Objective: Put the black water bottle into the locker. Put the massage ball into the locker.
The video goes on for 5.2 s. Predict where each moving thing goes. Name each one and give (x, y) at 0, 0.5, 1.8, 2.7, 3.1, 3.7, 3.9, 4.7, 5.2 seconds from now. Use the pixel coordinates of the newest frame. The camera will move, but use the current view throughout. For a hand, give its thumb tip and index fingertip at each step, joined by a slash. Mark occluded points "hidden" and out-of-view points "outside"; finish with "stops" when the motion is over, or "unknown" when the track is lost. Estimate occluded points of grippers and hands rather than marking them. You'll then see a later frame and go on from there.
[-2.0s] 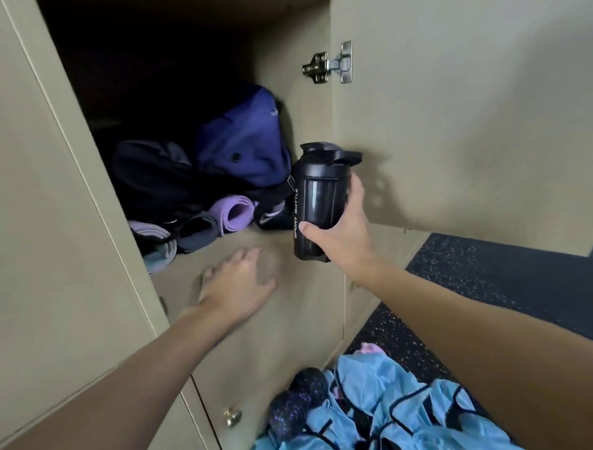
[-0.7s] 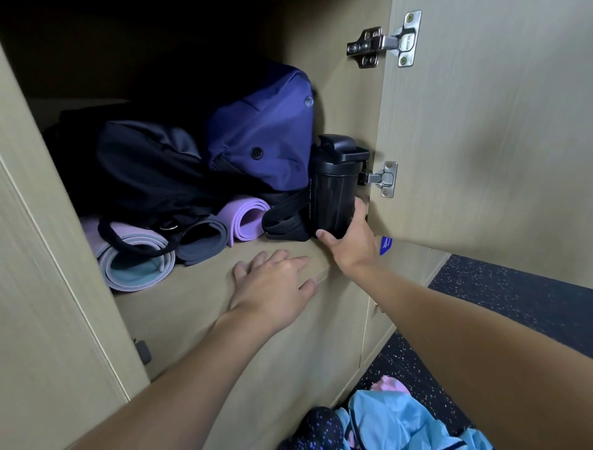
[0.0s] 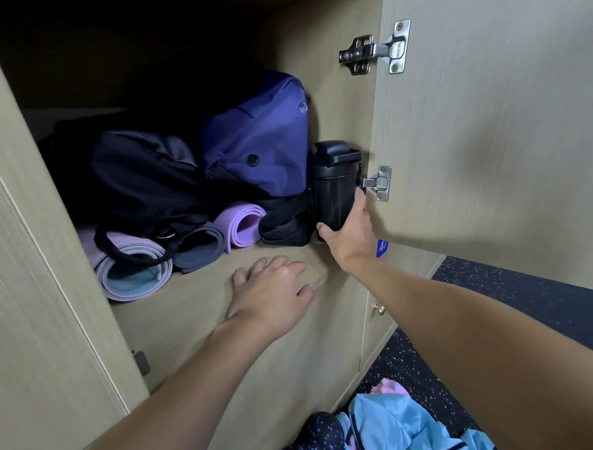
speckled black peanut massage ball: (320, 435) (320, 435) outside (334, 279) (275, 185) (150, 107) (96, 94) (64, 104) (66, 99)
left hand: (310, 277)/(306, 257) (310, 277)/(306, 256) outside (269, 322)/(271, 250) (260, 307)/(235, 294) (275, 311)/(234, 288) (272, 313)/(233, 291) (272, 315)/(235, 301) (275, 309)/(235, 289)
right hand: (321, 224)/(357, 189) (317, 227)/(352, 202) outside/(333, 415) (346, 296)/(367, 247) (282, 202)/(303, 157) (156, 147)/(184, 84) (98, 145)/(126, 78) (81, 155)/(93, 90) (125, 166)/(82, 99)

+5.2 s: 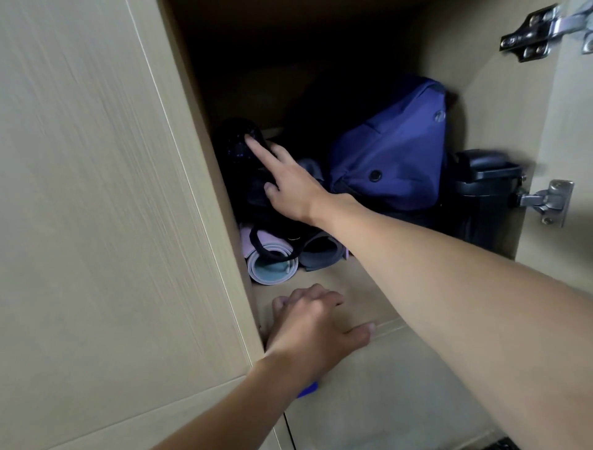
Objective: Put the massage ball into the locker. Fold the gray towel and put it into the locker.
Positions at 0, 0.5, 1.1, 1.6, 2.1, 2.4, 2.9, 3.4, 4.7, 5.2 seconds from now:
left hand: (375, 328)/(345, 296) (373, 327)/(348, 301) (371, 320)/(349, 298) outside outside outside outside (391, 393)/(409, 403) outside outside
right hand: (271, 185)/(250, 138) (267, 195)/(255, 153) (327, 238)/(320, 187) outside/(515, 423) outside outside outside outside outside outside

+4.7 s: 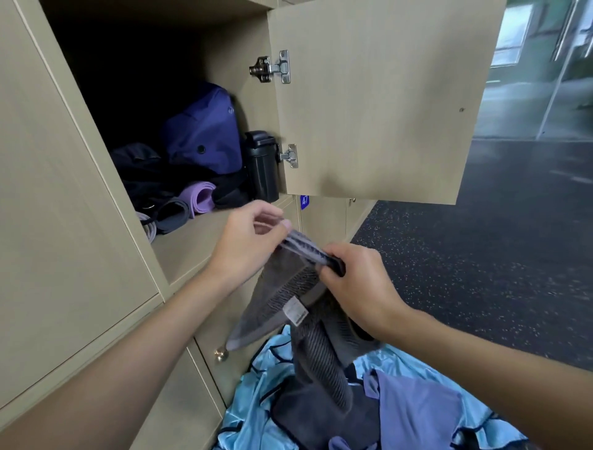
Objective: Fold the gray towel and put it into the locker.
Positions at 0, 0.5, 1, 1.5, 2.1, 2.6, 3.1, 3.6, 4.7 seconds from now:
gray striped towel: (306, 311) (313, 336) (364, 318) (394, 346) (347, 317) (319, 307) (330, 309) (361, 327) (358, 314)
left hand: (290, 223)/(287, 219) (276, 248)/(285, 245) (304, 247)/(309, 236) (346, 241)/(353, 238) (307, 216)/(310, 218) (239, 210)/(239, 215) (241, 224)/(242, 218) (349, 251)/(337, 263) (294, 238)/(287, 239)
right hand: (325, 266)/(318, 274) (341, 266)/(339, 270) (349, 235)/(347, 240) (345, 243)/(359, 238) (336, 276)/(338, 271) (386, 267)/(393, 271) (406, 240)/(399, 242) (354, 266)/(335, 253) (356, 239)/(380, 234)

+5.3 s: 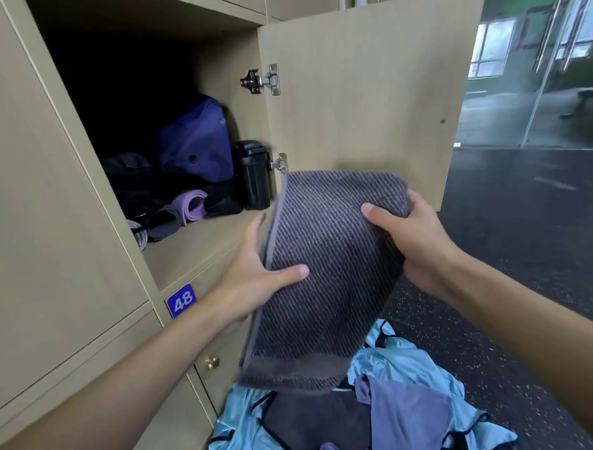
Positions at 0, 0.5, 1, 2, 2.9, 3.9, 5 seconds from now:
gray striped towel: (324, 274) (311, 301) (322, 296) (324, 268) (322, 273) (212, 231) (170, 236)
left hand: (308, 270)/(268, 208) (286, 242)/(259, 210) (291, 271)/(289, 230) (288, 247)/(253, 197) (282, 287)/(284, 243) (218, 224)/(199, 202) (196, 244)/(169, 218)
right hand: (361, 207)/(374, 192) (341, 257)/(351, 206) (352, 267)/(347, 233) (354, 231)/(371, 200) (351, 276)/(341, 246) (221, 204)/(230, 196) (198, 247)/(189, 213)

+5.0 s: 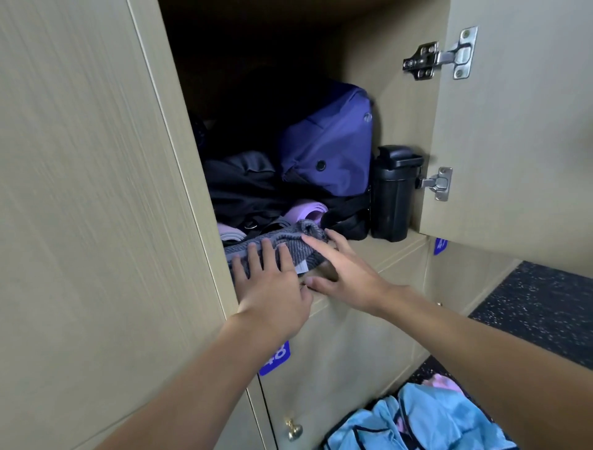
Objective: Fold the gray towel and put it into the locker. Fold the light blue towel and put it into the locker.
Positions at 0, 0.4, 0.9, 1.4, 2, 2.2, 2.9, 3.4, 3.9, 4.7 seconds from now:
gray striped towel: (278, 246) (275, 243) (287, 236) stops
left hand: (303, 278)/(278, 237) (323, 295)/(311, 248) outside outside outside outside (541, 440)/outside outside/(479, 304) (566, 390)/(579, 410) outside
right hand: (305, 280)/(302, 235) (354, 308)/(351, 260) outside outside outside outside outside outside outside outside

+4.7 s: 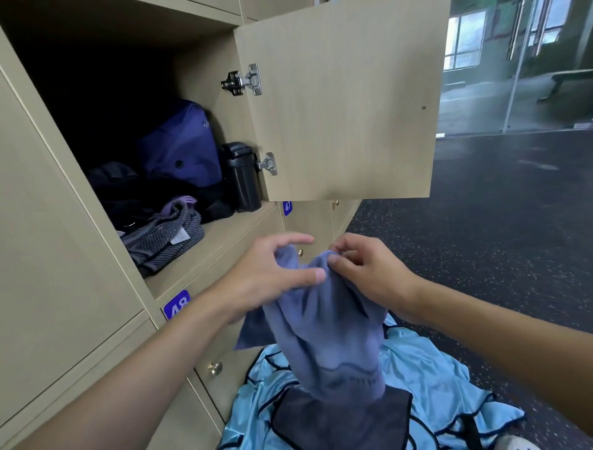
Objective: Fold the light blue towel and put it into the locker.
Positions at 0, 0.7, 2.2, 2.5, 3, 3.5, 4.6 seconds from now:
light blue yoga towel: (324, 329) (310, 312) (317, 343) (314, 339) (310, 270) (312, 307) (340, 310)
left hand: (326, 274)/(319, 245) (288, 238)/(293, 237) (314, 258)/(320, 257) (290, 249)/(302, 247) (221, 245)/(233, 228) (225, 242)/(224, 235) (237, 259)/(242, 266)
right hand: (328, 256)/(329, 263) (349, 249)/(346, 251) (323, 244)/(315, 230) (348, 266)/(326, 252) (395, 233)/(386, 214) (385, 248)/(391, 213) (404, 232)/(412, 249)

